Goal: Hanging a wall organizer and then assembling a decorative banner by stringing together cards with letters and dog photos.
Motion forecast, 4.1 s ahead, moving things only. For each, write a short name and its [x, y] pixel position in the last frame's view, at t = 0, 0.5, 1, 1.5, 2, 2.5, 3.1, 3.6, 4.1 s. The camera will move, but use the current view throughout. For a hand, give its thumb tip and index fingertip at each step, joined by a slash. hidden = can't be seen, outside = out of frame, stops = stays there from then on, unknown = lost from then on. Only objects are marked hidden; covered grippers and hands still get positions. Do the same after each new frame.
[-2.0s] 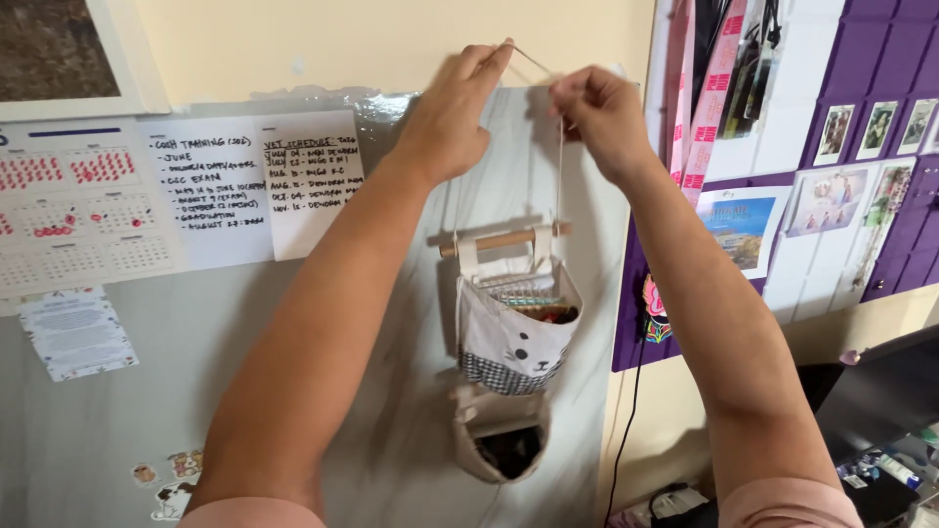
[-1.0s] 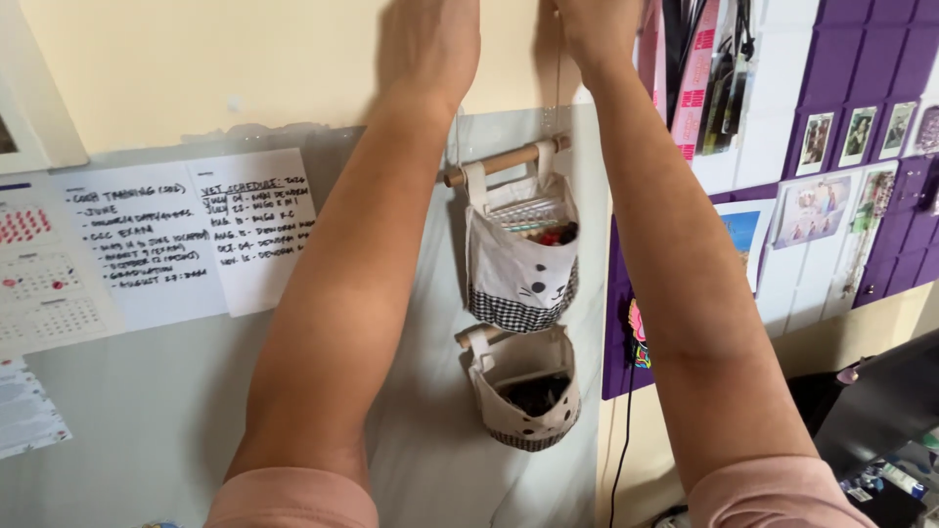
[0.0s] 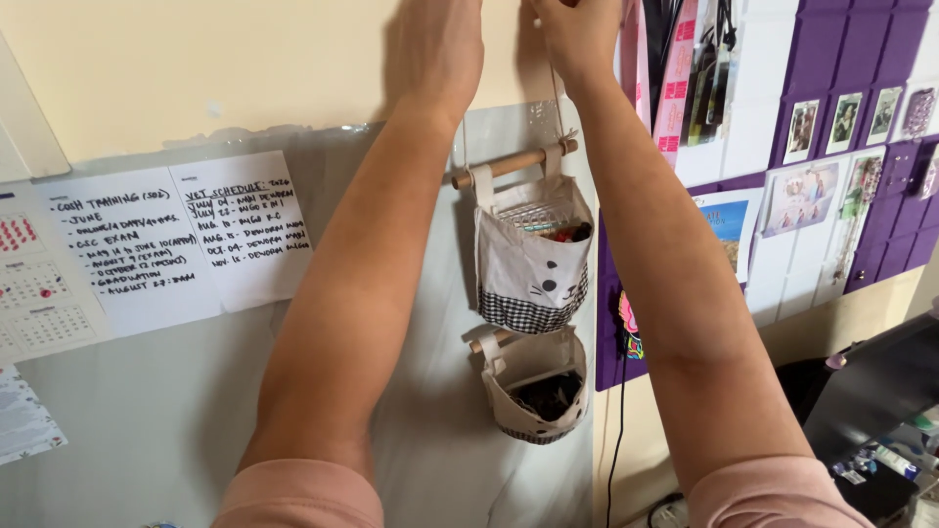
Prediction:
left hand: [457, 5]/[465, 1] [466, 7]/outside [475, 32]/[489, 8] [454, 9]/[460, 7] [475, 41]/[493, 21] [494, 64]/[487, 28] [482, 60]/[475, 47] [487, 83]/[475, 59] [464, 208]/[458, 190]
right hand: outside/[543, 3] outside/[543, 11] [524, 14]/[530, 25] outside/[541, 15] [518, 21]/[535, 25] [511, 26]/[522, 34] [519, 23]/[530, 29] [514, 32]/[525, 36] [564, 161]/[561, 160]

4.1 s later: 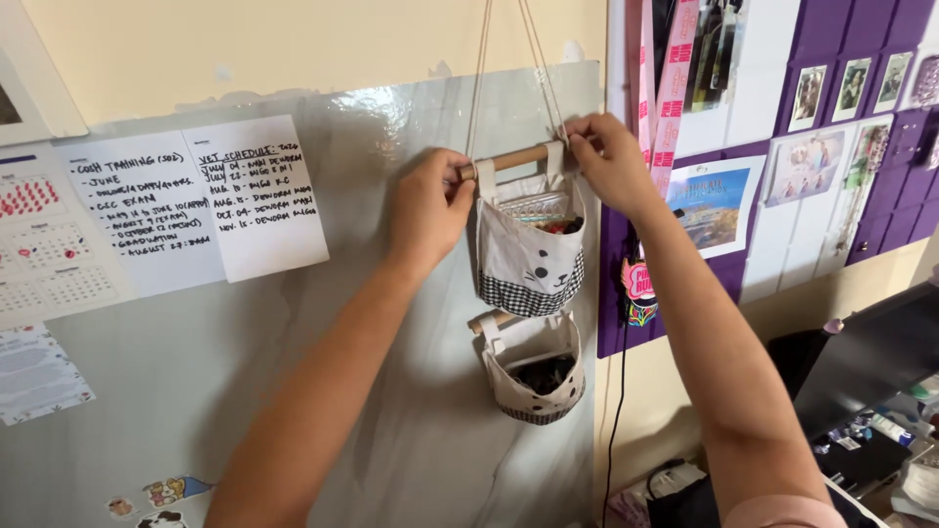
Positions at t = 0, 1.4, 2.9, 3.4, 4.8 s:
left hand: [471, 181]/[465, 163] [478, 209]/[492, 168] [488, 325]/[482, 312] [494, 323]/[491, 310] [563, 389]/[511, 353]
right hand: [571, 134]/[568, 133] [590, 174]/[592, 150] [573, 299]/[572, 292] [561, 315]/[553, 302] [557, 372]/[568, 333]

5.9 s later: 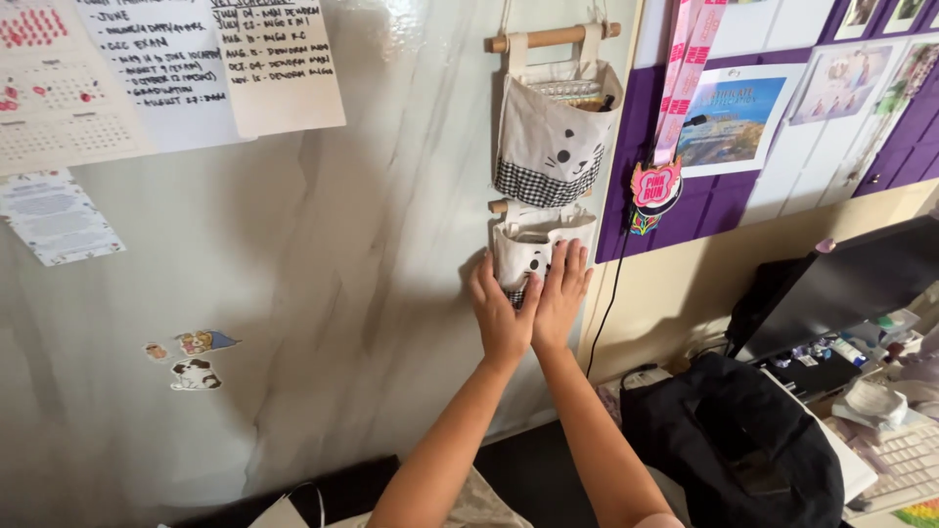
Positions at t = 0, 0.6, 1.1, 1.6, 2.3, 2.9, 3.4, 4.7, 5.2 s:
two-pocket fabric hanging organizer: [549, 176] [537, 187] hidden hidden hidden hidden [533, 219] [549, 156] [551, 170]
translucent amber hair claw clip: hidden hidden hidden hidden hidden [507, 492] [564, 337] [579, 210] [557, 47]
left hand: [537, 278]/[487, 252] [408, 447]/[387, 395] outside outside outside outside/[368, 500] [540, 318]/[539, 291] [565, 221]/[565, 182] [538, 47]/[533, 9]
right hand: [532, 273]/[561, 242] [419, 378]/[463, 331] outside outside outside outside/[477, 482] [562, 343]/[566, 311] [577, 221]/[628, 164] [590, 66]/[592, 1]

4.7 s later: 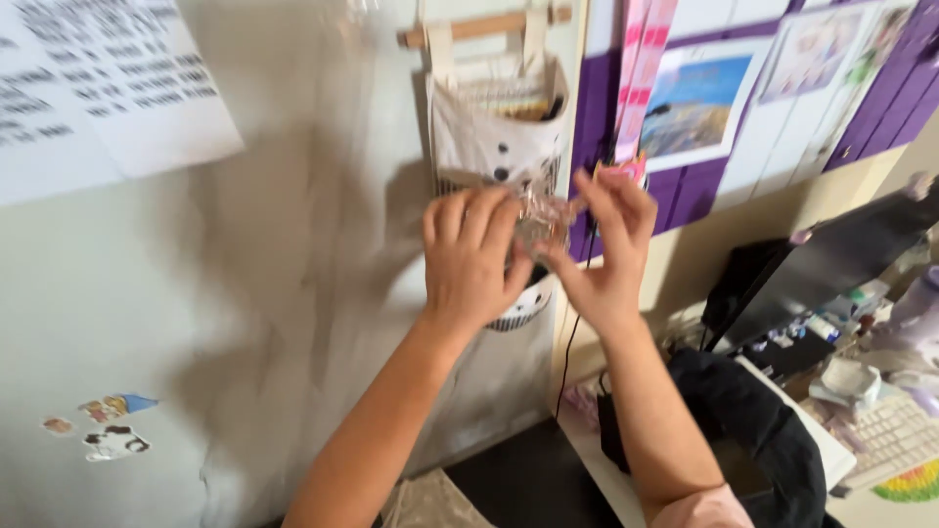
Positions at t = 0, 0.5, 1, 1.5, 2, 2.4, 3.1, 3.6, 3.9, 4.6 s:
two-pocket fabric hanging organizer: [496, 173] [501, 185] [502, 186] [504, 189] [504, 189] [509, 186] [500, 189] [496, 191] [493, 194] hidden
translucent amber hair claw clip: [540, 216] [503, 38] [493, 28] [497, 19] [507, 20] [507, 20] [507, 20] [507, 20] hidden hidden
left hand: [519, 243]/[515, 202] [473, 47]/[463, 3] [445, 37]/[465, 25] [444, 63]/[459, 38] [451, 238]/[439, 214] [456, 225]/[455, 212] [467, 223]/[461, 213] [468, 233]/[453, 213] [445, 413]/[422, 384] outside
right hand: [533, 243]/[582, 179] [531, 70]/outside [505, 64]/outside [535, 58]/outside [587, 197]/[590, 183] [537, 210]/[551, 188] [521, 216]/[539, 180] [548, 220]/[552, 192] [566, 341]/[574, 325] outside

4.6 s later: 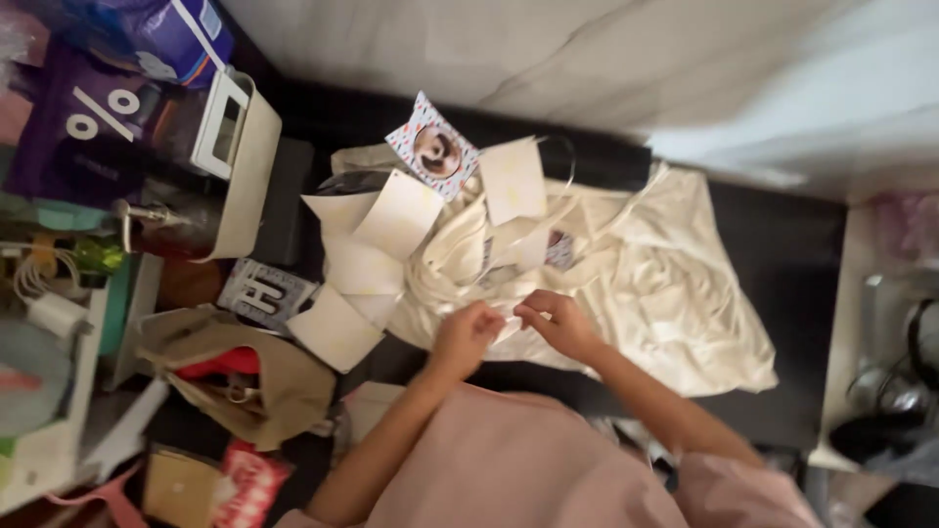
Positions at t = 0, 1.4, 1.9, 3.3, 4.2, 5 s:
banner of letter and dog photo cards: [393, 220] [418, 198] [415, 211] [340, 254] [448, 258] [439, 254]
cream satin garment: [458, 264] [458, 264] [458, 264] [440, 240] [658, 162] [586, 134]
left hand: [501, 318]/[495, 311] [529, 178]/[524, 175] [460, 261]/[460, 258] [257, 277]/[278, 287] [457, 313]/[445, 316] [278, 339]/[296, 350]
right hand: [519, 311]/[523, 321] [568, 276]/[573, 265] [537, 215]/[532, 209] [449, 208]/[461, 178] [933, 116]/[930, 134] [625, 64]/[625, 59]

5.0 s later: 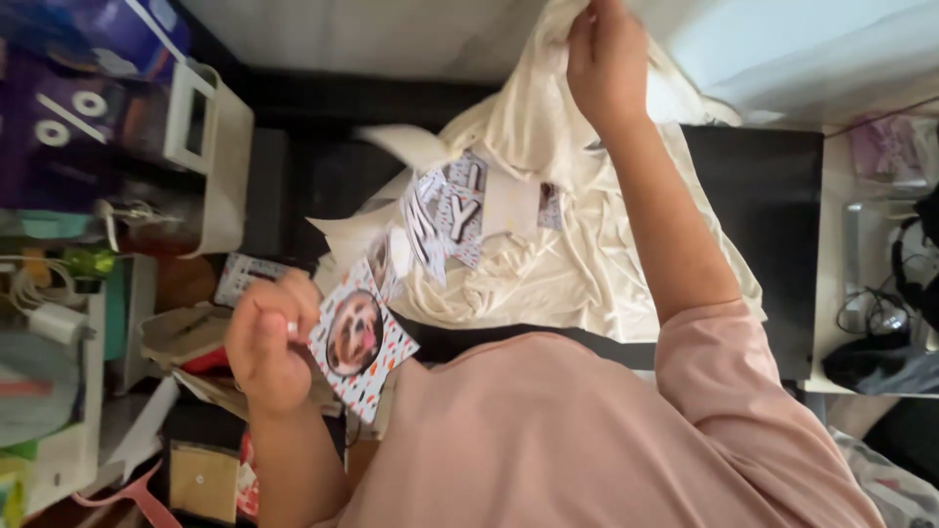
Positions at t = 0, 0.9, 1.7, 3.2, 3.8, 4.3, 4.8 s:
banner of letter and dog photo cards: [423, 227] [399, 234] [417, 240] [387, 231] [382, 251] [386, 257] [381, 236]
cream satin garment: [555, 95] [564, 133] stops
left hand: [272, 316]/[293, 327] [334, 284]/[314, 286] [407, 185]/[405, 182] [344, 194]/[340, 165] [314, 209]/[335, 189] [345, 224]/[347, 201] [355, 264]/[358, 242]
right hand: [583, 19]/[583, 14] [446, 179]/[442, 157] [434, 187]/[434, 180] [424, 176]/[426, 171] [454, 206]/[449, 200] [450, 239]/[448, 228] [448, 250]/[438, 238]

